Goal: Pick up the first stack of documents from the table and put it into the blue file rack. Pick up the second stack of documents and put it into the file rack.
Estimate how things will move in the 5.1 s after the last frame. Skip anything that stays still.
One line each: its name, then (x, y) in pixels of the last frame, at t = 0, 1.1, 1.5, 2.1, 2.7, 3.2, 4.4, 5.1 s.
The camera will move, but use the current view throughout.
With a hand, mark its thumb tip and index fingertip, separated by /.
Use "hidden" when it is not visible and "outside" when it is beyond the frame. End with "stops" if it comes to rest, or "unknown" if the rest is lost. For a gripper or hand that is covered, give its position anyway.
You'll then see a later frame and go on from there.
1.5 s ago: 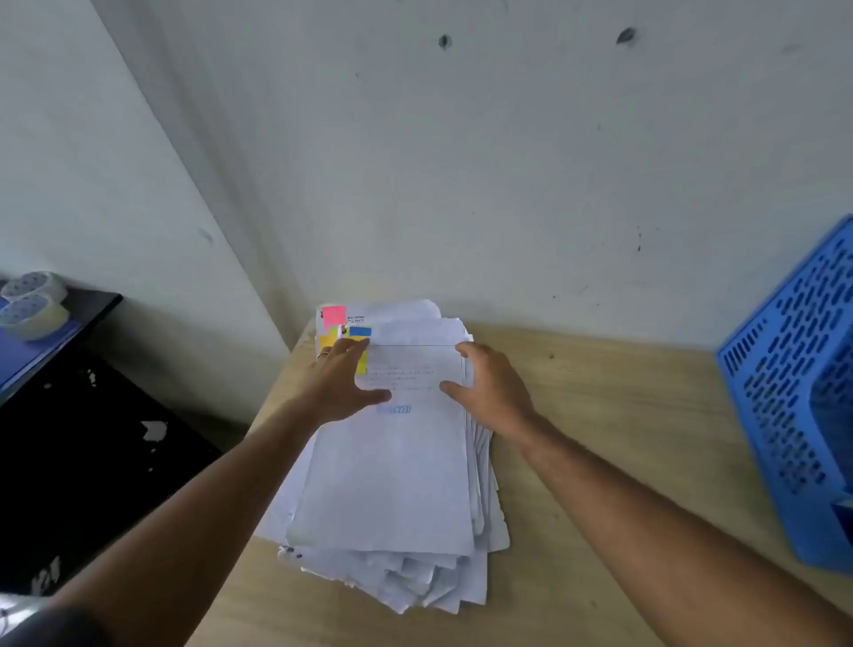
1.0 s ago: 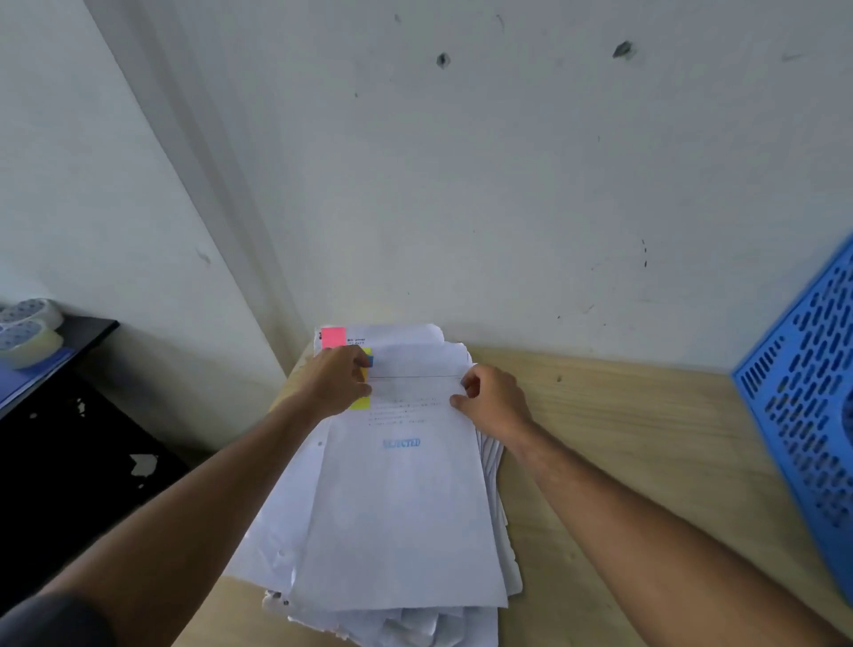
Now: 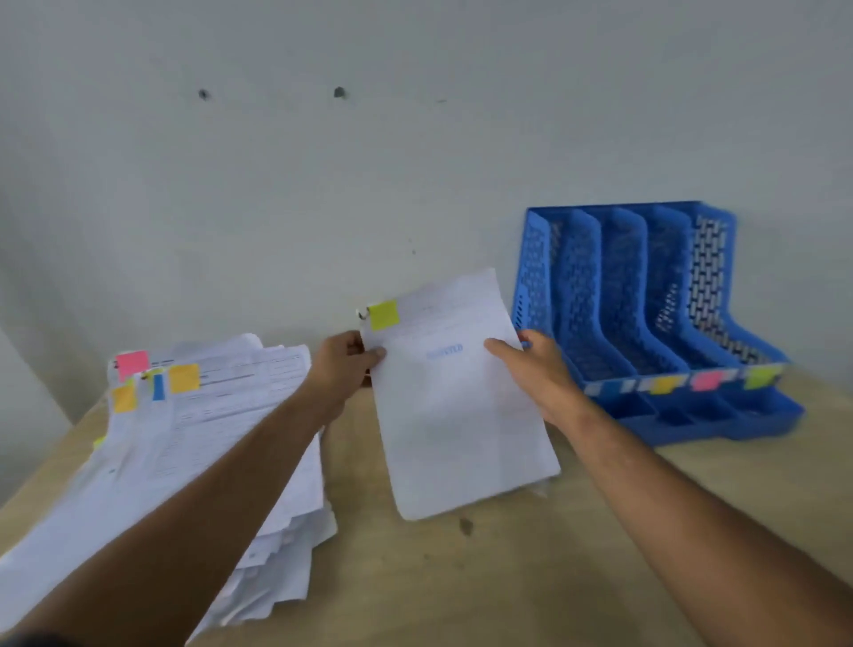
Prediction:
white document with green tab and central blue stamp: (453, 394) (704, 305) (664, 276) (680, 270) (692, 271) (645, 283) (635, 287) (643, 293)
blue plastic file rack: (646, 327) (620, 338) (574, 351) (560, 354) stops
left hand: (381, 355)/(382, 352) (567, 399)/(561, 354) (500, 408)/(478, 369) (543, 332)/(547, 327) (707, 301)/(699, 239) (686, 266)/(703, 171) (673, 312)/(673, 261) (265, 412)/(234, 393)
right hand: (487, 339)/(501, 340) (763, 309)/(778, 297) (714, 282)/(727, 267) (738, 280)/(763, 261) (742, 275)/(759, 269) (684, 272)/(691, 284) (661, 312)/(681, 303) (298, 404)/(317, 395)

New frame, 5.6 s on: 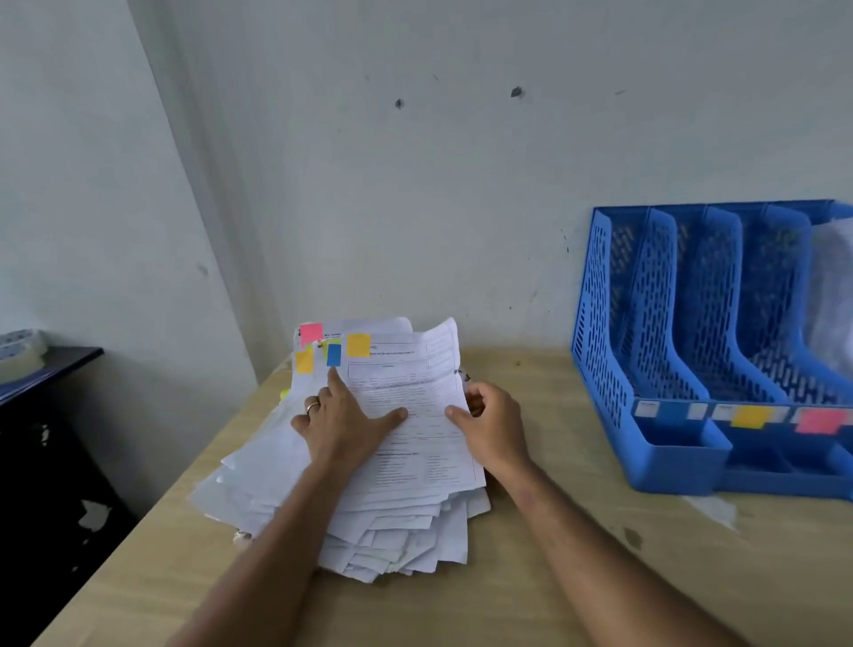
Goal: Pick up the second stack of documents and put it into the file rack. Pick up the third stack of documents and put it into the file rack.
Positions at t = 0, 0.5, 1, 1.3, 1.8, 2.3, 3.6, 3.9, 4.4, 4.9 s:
printed form with orange tab: (404, 420) (444, 376) (582, 316) (741, 284) (774, 258) (736, 294) (713, 312) (713, 326) (716, 312) (737, 318)
left hand: (407, 407)/(330, 369) (383, 371)/(389, 360) (516, 331)/(520, 309) (630, 340)/(618, 274) (744, 370)/(758, 314) (747, 274)/(726, 208) (752, 227)/(753, 217) (733, 253)/(744, 237) (719, 283)/(725, 209) (426, 360)/(419, 340)
right hand: (449, 409)/(458, 404) (493, 366)/(496, 358) (632, 348)/(628, 310) (799, 320)/(784, 298) (829, 304)/(827, 281) (781, 350)/(790, 328) (738, 367)/(758, 358) (756, 352)/(767, 356) (747, 309)/(785, 308) (471, 374)/(485, 372)

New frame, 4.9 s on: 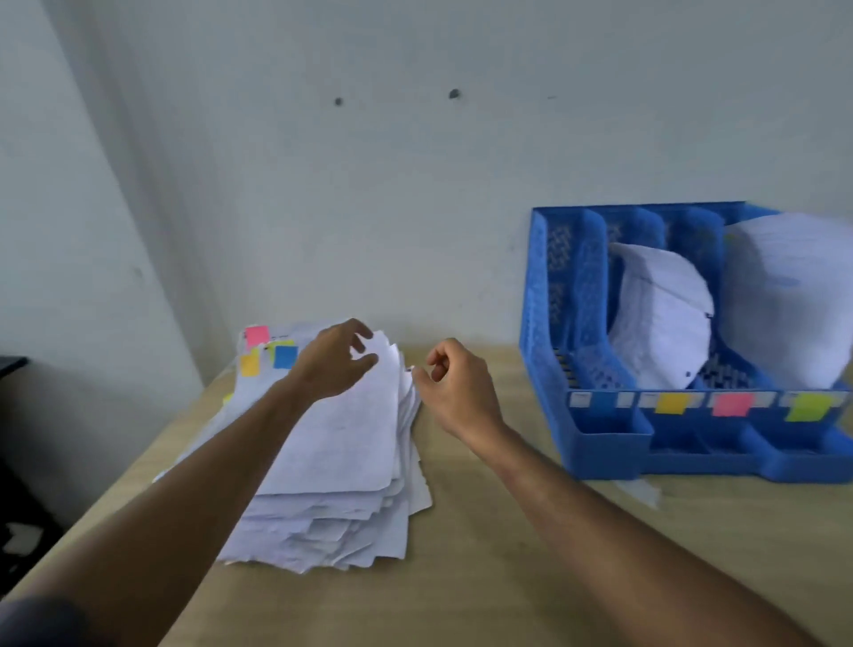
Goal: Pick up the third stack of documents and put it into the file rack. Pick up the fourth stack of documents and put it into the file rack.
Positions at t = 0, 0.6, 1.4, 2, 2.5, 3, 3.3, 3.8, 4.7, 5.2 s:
handwritten document with blue tab: (336, 420) (319, 416) (454, 341) (667, 264) (623, 281) (610, 279) (605, 294) (610, 313) (595, 344) (595, 344)
left hand: (376, 359)/(369, 339) (314, 389)/(277, 370) (375, 268)/(379, 287) (605, 272)/(583, 259) (682, 270)/(624, 241) (675, 285)/(621, 227) (639, 310)/(619, 277) (655, 318)/(627, 251) (325, 380)/(310, 360) (321, 385)/(277, 361)
right hand: (418, 371)/(431, 369) (364, 403)/(396, 389) (477, 346)/(477, 326) (694, 282)/(690, 260) (625, 294)/(630, 283) (619, 321)/(615, 319) (616, 342)/(616, 347) (607, 334)/(639, 336) (354, 410)/(401, 385) (403, 386)/(419, 403)

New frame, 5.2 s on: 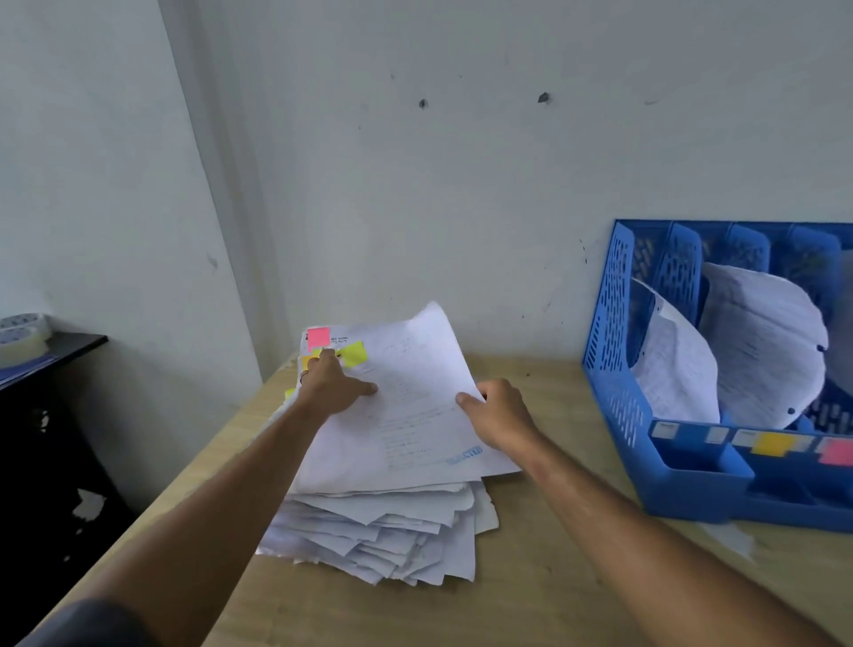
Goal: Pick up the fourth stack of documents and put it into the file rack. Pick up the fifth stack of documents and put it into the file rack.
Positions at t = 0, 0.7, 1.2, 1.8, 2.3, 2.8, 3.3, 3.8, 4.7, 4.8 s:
white document with green tab and lower blue stamp: (403, 407) (543, 353) (833, 317) outside outside outside outside stops
white document with green tab and lower blue stamp: hidden (406, 411) (406, 411) (406, 411) (406, 411) (406, 411) (406, 411) (406, 411) (439, 390) (455, 376)
left hand: (377, 388)/(334, 359) (454, 295)/(457, 291) (708, 242)/(706, 230) outside outside outside (699, 299)/(715, 288) (378, 395)/(346, 368) (366, 313)/(368, 327) (373, 298)/(380, 310)
right hand: (463, 397)/(479, 416) (568, 340)/(571, 332) outside outside outside outside (713, 304)/(736, 321) (438, 391)/(461, 391) (487, 375)/(491, 375) (493, 358)/(500, 356)

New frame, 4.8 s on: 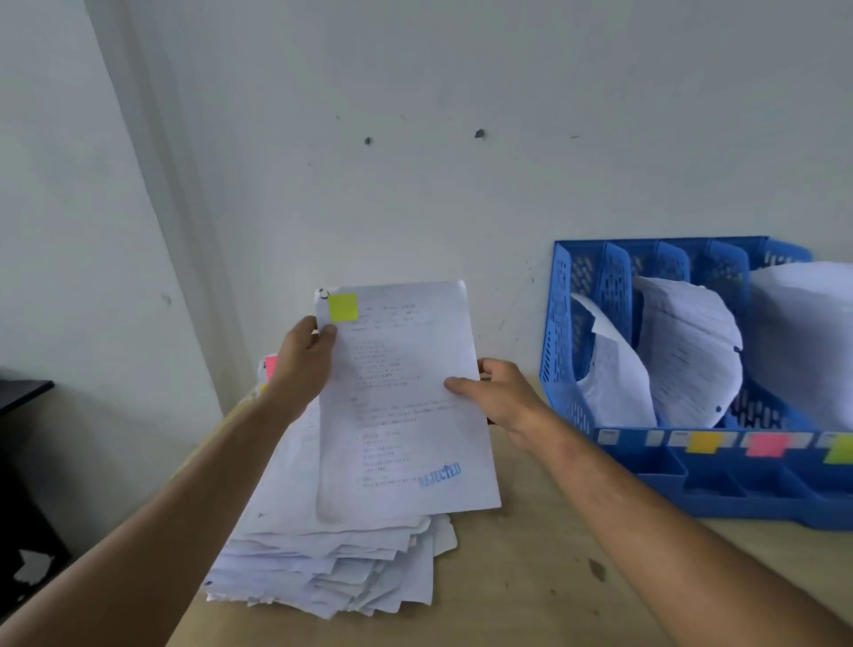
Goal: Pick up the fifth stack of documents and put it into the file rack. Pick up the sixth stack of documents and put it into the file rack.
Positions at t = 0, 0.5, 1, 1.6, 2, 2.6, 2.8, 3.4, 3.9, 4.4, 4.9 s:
white document with green tab and lower blue stamp: (403, 400) (585, 323) outside outside (824, 345) stops
document with pink tab and red REJECTED stamp: hidden (441, 382) (441, 382) (441, 382) (441, 382) (441, 382) (441, 382) (441, 382) (336, 458) (412, 413) (562, 349)
left hand: (328, 327)/(337, 338) (493, 266)/(493, 253) (768, 258)/(747, 220) outside (834, 286)/(829, 274) (793, 312)/(829, 265) (697, 292)/(717, 284) (334, 412)/(328, 404) (351, 437)/(306, 398) (362, 394)/(348, 380) (486, 315)/(495, 290)
right hand: (447, 379)/(455, 376) (622, 324)/(620, 300) outside outside outside (809, 326)/(822, 343) (697, 311)/(715, 326) (393, 425)/(416, 426) (400, 439)/(412, 438) (463, 374)/(461, 366) (587, 340)/(582, 300)

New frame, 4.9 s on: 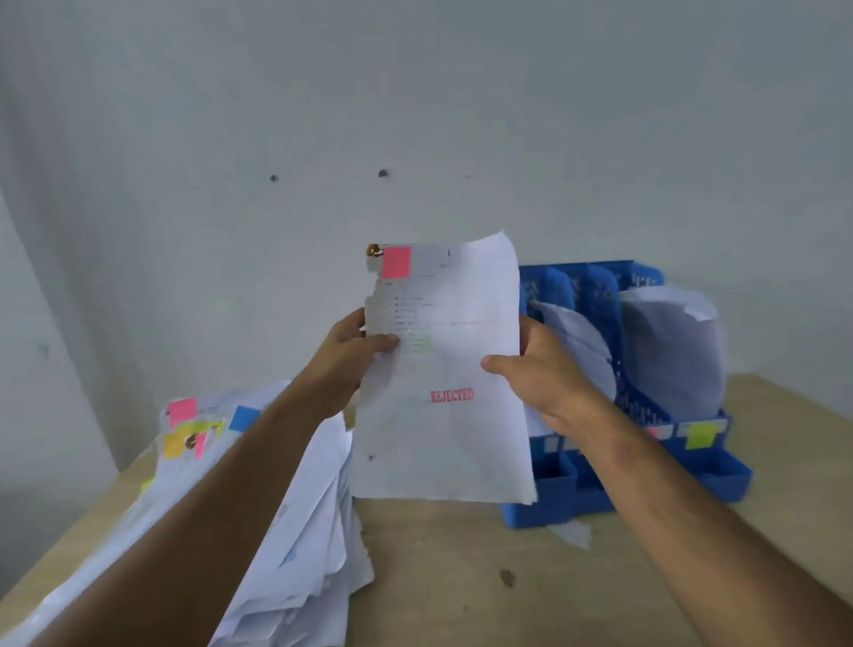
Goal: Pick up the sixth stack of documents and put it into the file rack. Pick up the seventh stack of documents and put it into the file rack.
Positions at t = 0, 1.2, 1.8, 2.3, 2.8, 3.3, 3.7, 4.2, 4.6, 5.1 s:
document with pink tab and red REJECTED stamp: (444, 374) (644, 310) (620, 355) (619, 380) stops
illustrated worksheet with blue tab: (247, 460) (247, 460) (247, 460) (247, 460) (247, 460) (215, 508) (300, 536) (361, 545) (367, 539) (368, 519)
messy pile of tabbed papers: (233, 520) (233, 520) (233, 520) (233, 520) (233, 520) (239, 537) (315, 557) (368, 563) stops
left hand: (393, 344)/(400, 320) (648, 247)/(665, 182) (612, 303)/(619, 281) (419, 332)/(424, 325) (258, 489)/(207, 456) (261, 481)/(167, 454) (317, 504)/(241, 463) (354, 516)/(303, 438) (354, 456)/(330, 409) (328, 381)/(332, 390)
right hand: (482, 361)/(475, 325) (664, 310)/(674, 275) (636, 361)/(653, 347) (484, 339)/(481, 338) (318, 467)/(347, 441) (314, 469)/(352, 443) (389, 461)/(415, 432) (451, 457)/(444, 439) (442, 428)/(443, 432) (431, 400)/(441, 394)

